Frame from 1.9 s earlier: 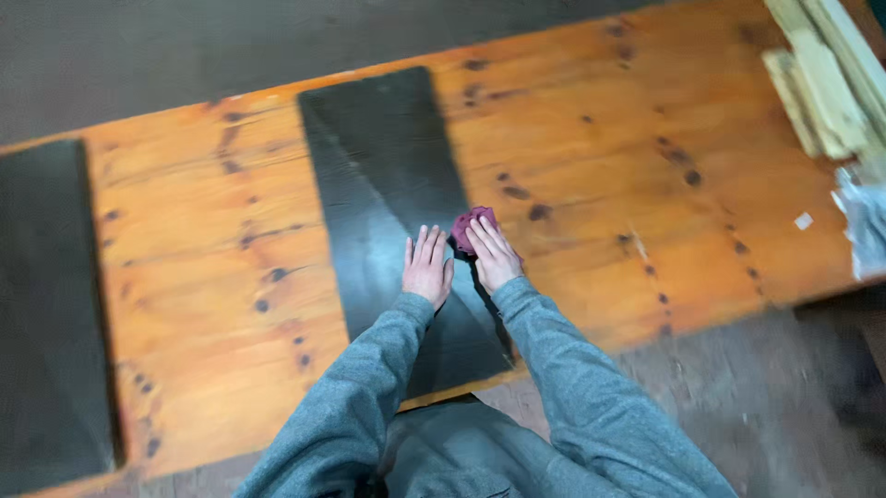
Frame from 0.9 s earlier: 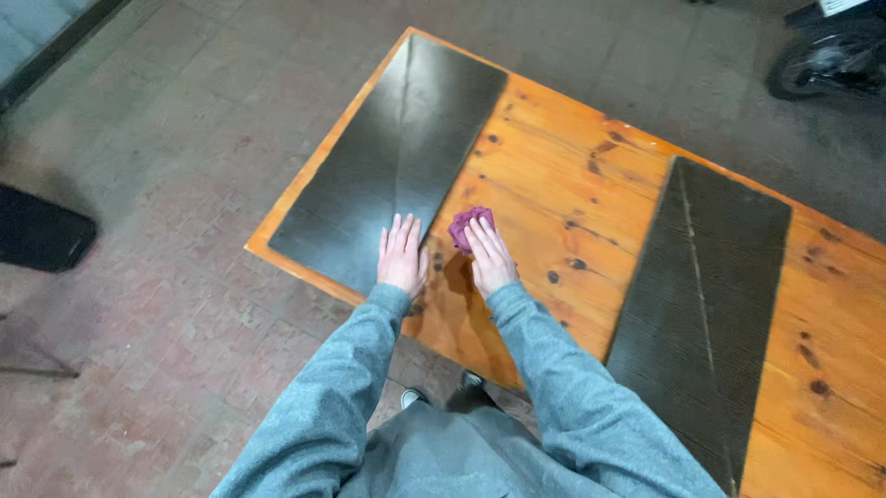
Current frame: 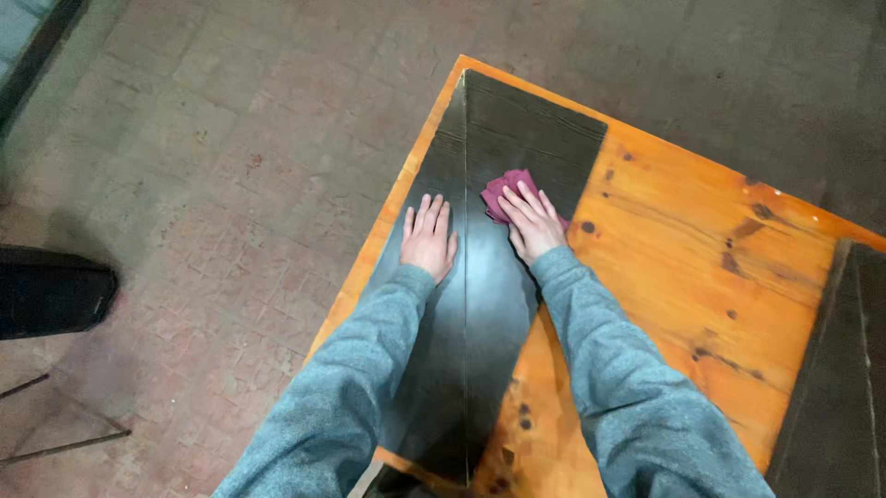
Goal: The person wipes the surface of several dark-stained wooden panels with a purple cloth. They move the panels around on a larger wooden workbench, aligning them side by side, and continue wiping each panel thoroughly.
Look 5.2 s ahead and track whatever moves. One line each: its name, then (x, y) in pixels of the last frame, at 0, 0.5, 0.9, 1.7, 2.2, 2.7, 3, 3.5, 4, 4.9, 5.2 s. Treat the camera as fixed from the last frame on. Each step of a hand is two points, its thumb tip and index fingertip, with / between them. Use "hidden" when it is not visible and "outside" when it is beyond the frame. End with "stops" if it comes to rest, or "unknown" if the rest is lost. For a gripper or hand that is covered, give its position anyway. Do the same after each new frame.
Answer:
purple cloth: (509, 198) (515, 114) (456, 90) (452, 94) (522, 101) (485, 157) (558, 127) (510, 169) (585, 109) (519, 177) (468, 129)
left hand: (456, 234)/(447, 203) (480, 227)/(447, 180) (477, 222)/(460, 180) (474, 222)/(459, 182) (475, 222)/(459, 182) (469, 219)/(459, 183) (467, 217)/(459, 183) (468, 215)/(459, 182) (468, 217)/(460, 184) (414, 267)/(399, 235) (414, 275)/(396, 243)
right hand: (511, 226)/(497, 198) (506, 144)/(503, 108) (450, 127)/(444, 88) (443, 132)/(439, 93) (510, 132)/(509, 95) (474, 196)/(469, 156) (535, 156)/(546, 119) (493, 204)/(497, 164) (557, 128)/(575, 94) (508, 208)/(506, 169) (457, 164)/(452, 126)

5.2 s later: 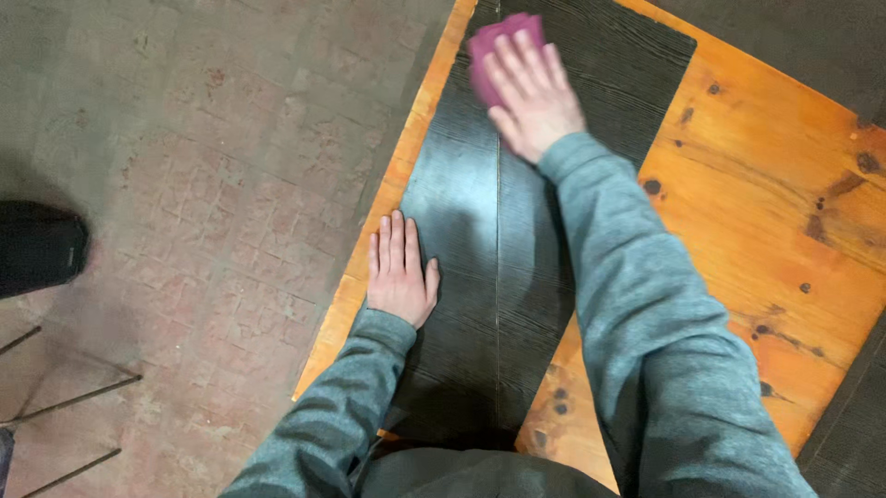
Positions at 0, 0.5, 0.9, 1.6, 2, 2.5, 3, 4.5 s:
purple cloth: (505, 58) (460, 189) (438, 86) (563, 99) (488, 175) (610, 132) (535, 256) (452, 191)
left hand: (435, 258)/(411, 221) (432, 261)/(403, 224) (432, 260)/(404, 224) (432, 260)/(404, 224) (432, 259)/(406, 221) (433, 260)/(406, 223) (433, 261)/(406, 224) (381, 328)/(339, 298)
right hand: (487, 109)/(483, 55) (482, 230)/(451, 199) (445, 140)/(425, 91) (555, 135)/(552, 85) (492, 220)/(475, 182) (594, 179)/(596, 129) (538, 302)/(524, 264) (439, 230)/(435, 187)

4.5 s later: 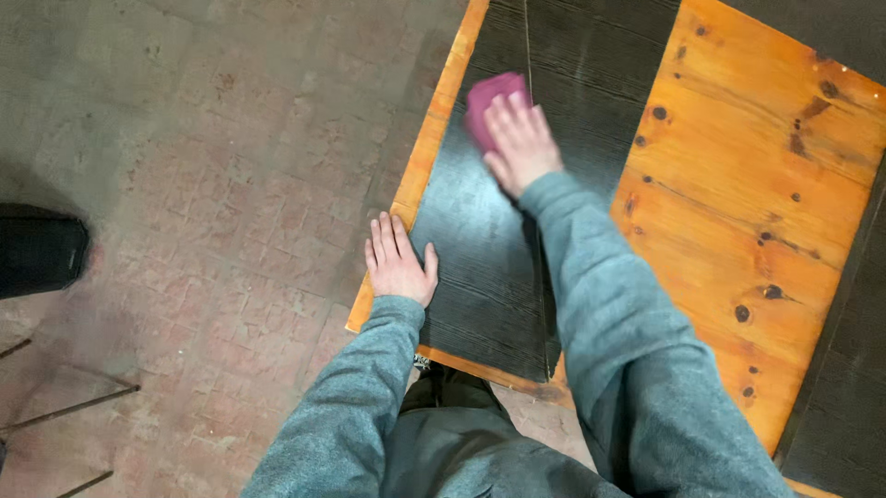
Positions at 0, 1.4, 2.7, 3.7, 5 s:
purple cloth: (497, 112) (529, 169) (562, 125) (518, 244) (500, 269)
left hand: (433, 247)/(396, 216) (430, 250)/(397, 218) (425, 250)/(399, 221) (392, 239)/(392, 223) (394, 261)/(405, 230)
right hand: (483, 153)/(483, 108) (543, 208)/(527, 168) (559, 166)/(554, 130) (504, 282)/(510, 243) (477, 278)/(499, 245)

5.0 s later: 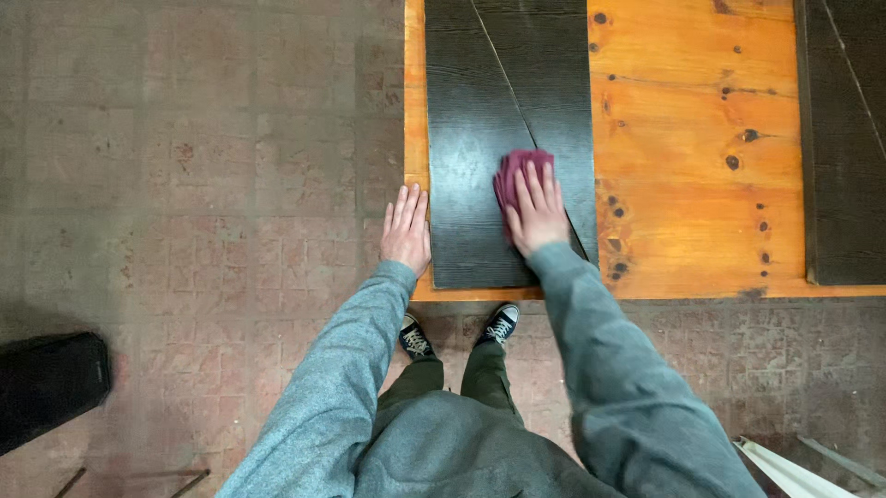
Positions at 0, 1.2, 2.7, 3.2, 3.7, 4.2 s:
purple cloth: (523, 191) (534, 197) (579, 257) (604, 253) (643, 220) (768, 293)
left hand: (427, 224)/(427, 192) (477, 226)/(469, 193) (469, 228)/(479, 216) (475, 230)/(483, 218) (664, 231)/(623, 204) (779, 301)/(773, 277)
right hand: (507, 207)/(515, 170) (519, 223)/(528, 188) (587, 281)/(565, 260) (626, 275)/(609, 252) (623, 275)/(637, 237) (791, 296)/(803, 281)

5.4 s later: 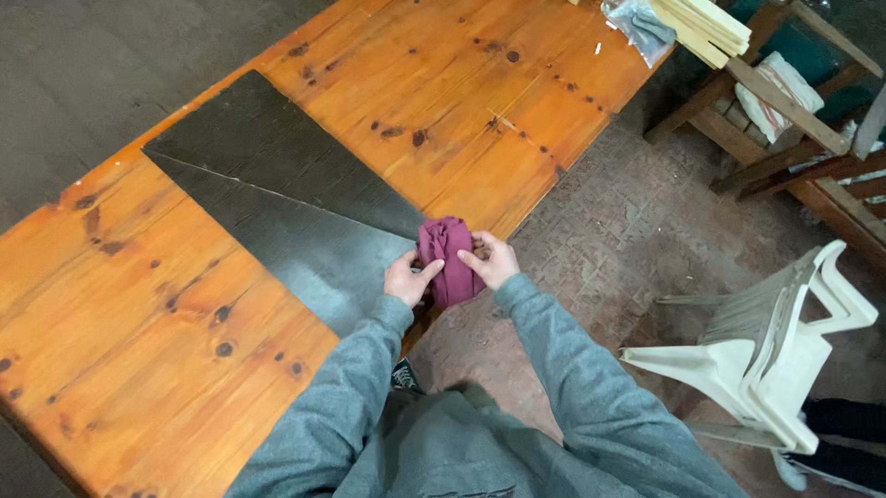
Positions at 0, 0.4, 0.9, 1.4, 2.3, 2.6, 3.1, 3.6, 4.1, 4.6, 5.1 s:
purple cloth: (450, 260) (449, 209) (438, 194) (447, 183) (453, 170) stops
left hand: (444, 259)/(430, 257) (442, 199)/(426, 199) (440, 187)/(418, 184) (428, 183)/(407, 159) outside outside outside outside outside outside outside
right hand: (456, 254)/(464, 238) (452, 190)/(458, 177) (446, 166)/(447, 154) (440, 176)/(424, 144) (227, 484)/(178, 475) outside outside outside outside outside outside

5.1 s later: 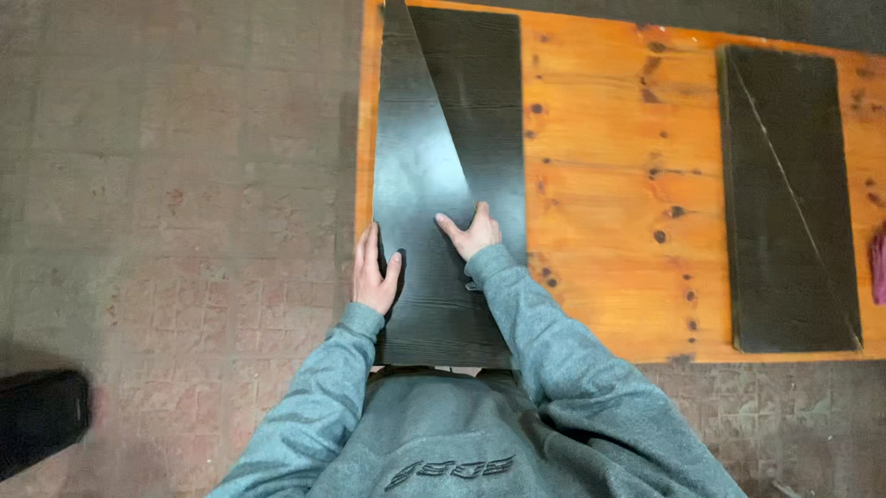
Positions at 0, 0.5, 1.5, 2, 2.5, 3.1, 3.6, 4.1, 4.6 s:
dark triangular wooden panel: (429, 242) (576, 251) (630, 249) (631, 249) (625, 248) stops
dark triangular wooden panel: (485, 118) (485, 118) (485, 118) (485, 118) (485, 118) (485, 118) (477, 127) (480, 120) (522, 99)
left hand: (398, 255)/(375, 223) (555, 269)/(542, 237) (615, 266)/(610, 235) (614, 266)/(607, 233) (612, 263)/(602, 233) (578, 256)/(574, 228) (488, 213)/(484, 191) (489, 214)/(485, 185) (536, 212)/(539, 179)
right hand: (438, 215)/(472, 207) (593, 230)/(613, 223) (642, 232)/(668, 213) (641, 233)/(667, 213) (631, 231)/(657, 210) (592, 243)/(614, 213) (482, 258)/(522, 203) (489, 219)/(525, 189) (527, 234)/(567, 195)

